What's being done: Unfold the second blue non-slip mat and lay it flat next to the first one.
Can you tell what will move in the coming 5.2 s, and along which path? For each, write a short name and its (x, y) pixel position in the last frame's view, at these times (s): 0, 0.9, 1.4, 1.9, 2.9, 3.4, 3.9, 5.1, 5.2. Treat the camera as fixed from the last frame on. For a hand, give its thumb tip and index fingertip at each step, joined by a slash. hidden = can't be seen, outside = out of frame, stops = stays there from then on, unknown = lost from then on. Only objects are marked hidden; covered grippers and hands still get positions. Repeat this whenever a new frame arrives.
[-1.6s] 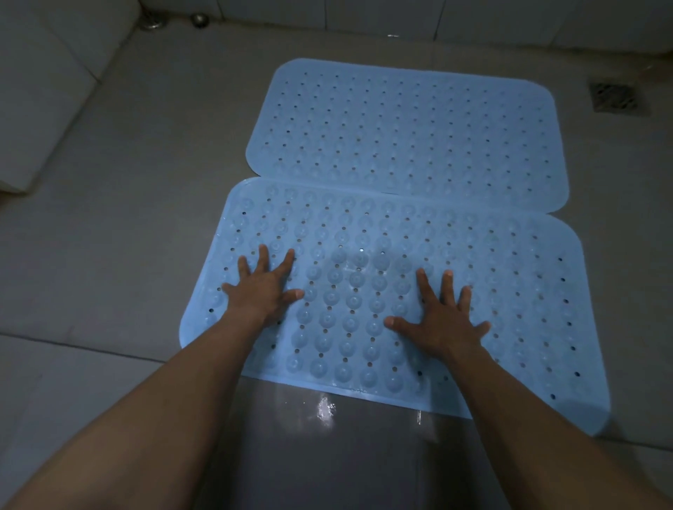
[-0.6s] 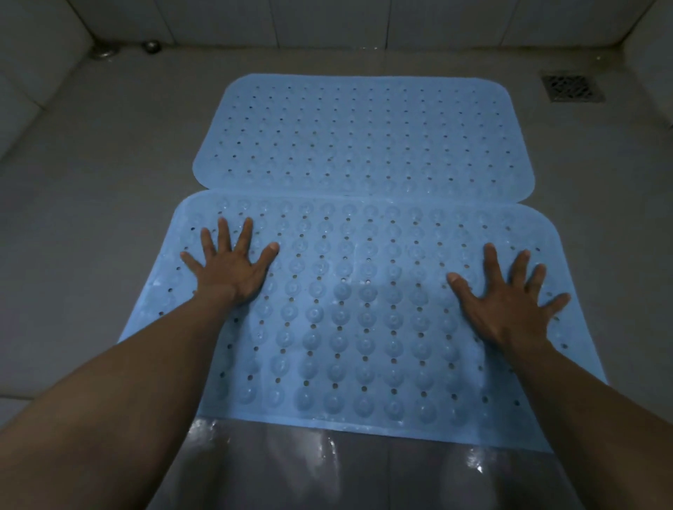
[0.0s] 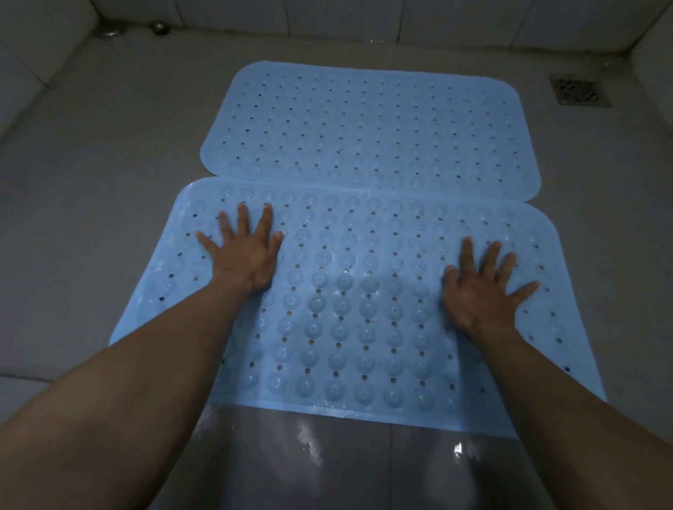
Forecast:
left hand: (281, 231)/(265, 203) (325, 249)/(305, 217) (327, 226)/(304, 195) (307, 215)/(288, 188) (251, 210)/(232, 181) (249, 210)/(232, 183) (255, 208)/(244, 184) (440, 239)/(401, 204) (440, 239)/(402, 205)
right hand: (444, 265)/(472, 241) (380, 263)/(417, 232) (347, 216)/(368, 191) (339, 213)/(357, 188) (274, 212)/(288, 185) (268, 215)/(292, 184) (279, 214)/(283, 189) (475, 243)/(495, 216) (475, 244)/(496, 216)

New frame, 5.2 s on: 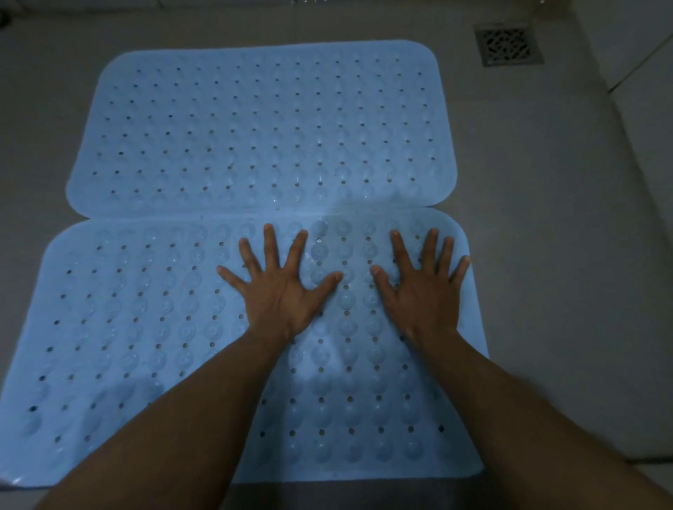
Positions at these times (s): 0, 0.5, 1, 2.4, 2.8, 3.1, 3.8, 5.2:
left hand: (338, 271)/(300, 230) (338, 273)/(300, 230) (166, 368)/(149, 321) (209, 373)/(192, 322) (339, 389)/(304, 322) (343, 389)/(304, 319) (336, 399)/(306, 327) (249, 331)/(236, 280)
right hand: (380, 266)/(402, 229) (381, 266)/(404, 230) (198, 376)/(236, 322) (282, 375)/(307, 327) (364, 374)/(390, 325) (375, 369)/(401, 324) (372, 369)/(407, 324) (311, 343)/(350, 301)

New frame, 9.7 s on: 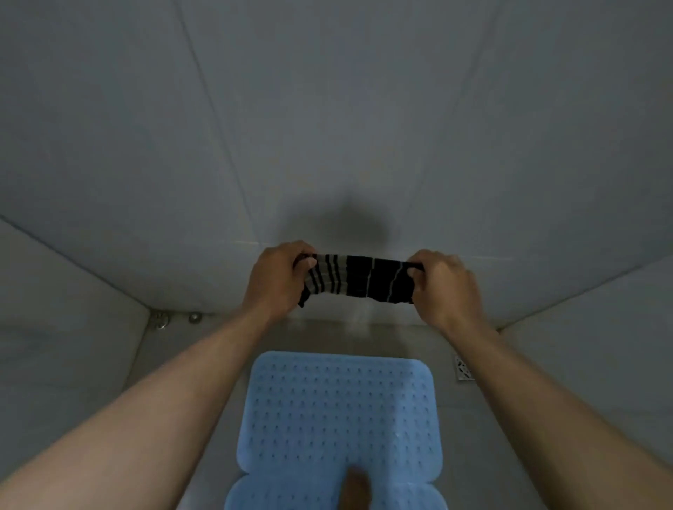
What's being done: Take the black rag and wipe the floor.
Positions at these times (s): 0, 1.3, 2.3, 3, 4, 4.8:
black striped rag: (359, 278) (294, 340) (293, 340) (340, 342) (367, 342) (384, 340)
left hand: (308, 256)/(315, 259) (273, 321)/(269, 319) (290, 337)/(279, 323) (337, 341)/(325, 326) (364, 341)/(353, 326) (384, 341)/(372, 326)
right hand: (418, 269)/(411, 264) (313, 326)/(316, 323) (298, 339)/(306, 324) (344, 342)/(351, 326) (373, 342)/(379, 326) (392, 341)/(399, 326)

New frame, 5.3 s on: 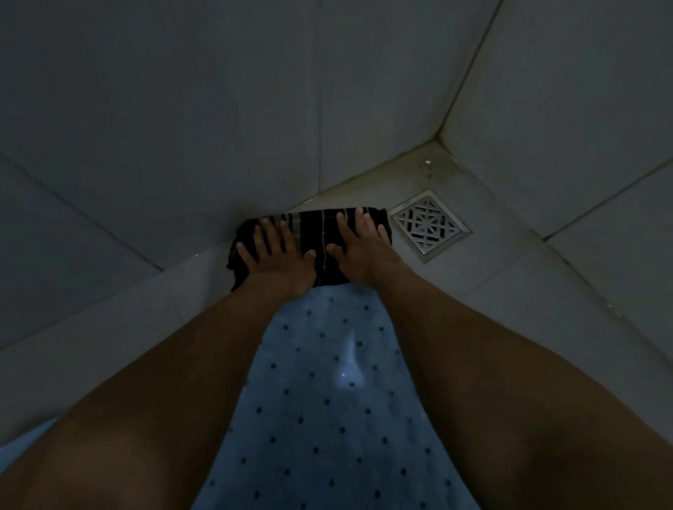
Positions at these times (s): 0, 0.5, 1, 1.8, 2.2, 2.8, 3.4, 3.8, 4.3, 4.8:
black striped rag: (313, 247) (370, 244) (416, 257) (452, 278) (456, 278) (477, 300) (477, 299) (486, 307) (526, 345) (574, 400)
left hand: (311, 248)/(281, 221) (363, 246)/(353, 209) (412, 260)/(406, 220) (462, 290)/(420, 258) (463, 286)/(421, 254) (485, 306)/(438, 282) (488, 304)/(439, 281) (494, 315)/(446, 292) (537, 355)/(486, 334) (592, 414)/(537, 389)
right hand: (330, 244)/(343, 210) (383, 261)/(409, 233) (434, 274)/(461, 251) (489, 278)/(489, 243) (485, 277)/(487, 242) (497, 287)/(488, 250) (497, 289)/(487, 250) (506, 298)/(492, 262) (543, 328)/(524, 292) (591, 384)/(569, 341)

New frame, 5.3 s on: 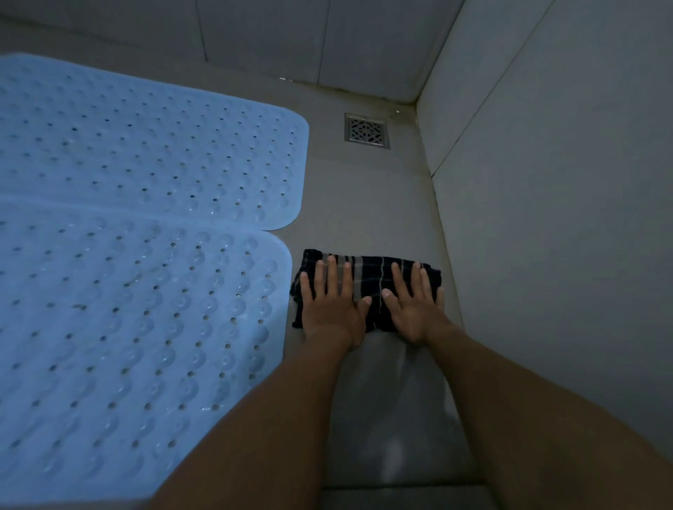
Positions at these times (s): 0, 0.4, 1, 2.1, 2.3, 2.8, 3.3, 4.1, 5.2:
black striped rag: (366, 292) (365, 294) (368, 332) (371, 394) (377, 425) (365, 509) outside outside outside
left hand: (367, 293)/(344, 258) (367, 293)/(344, 258) (372, 337)/(347, 296) (324, 411)/(343, 371) (340, 441)/(337, 410) outside/(333, 471) outside outside/(343, 498) outside
right hand: (386, 290)/(396, 264) (384, 291)/(396, 267) (389, 327)/(402, 304) (403, 422)/(398, 379) (413, 437)/(410, 420) outside/(399, 475) outside/(398, 498) outside/(398, 491) outside

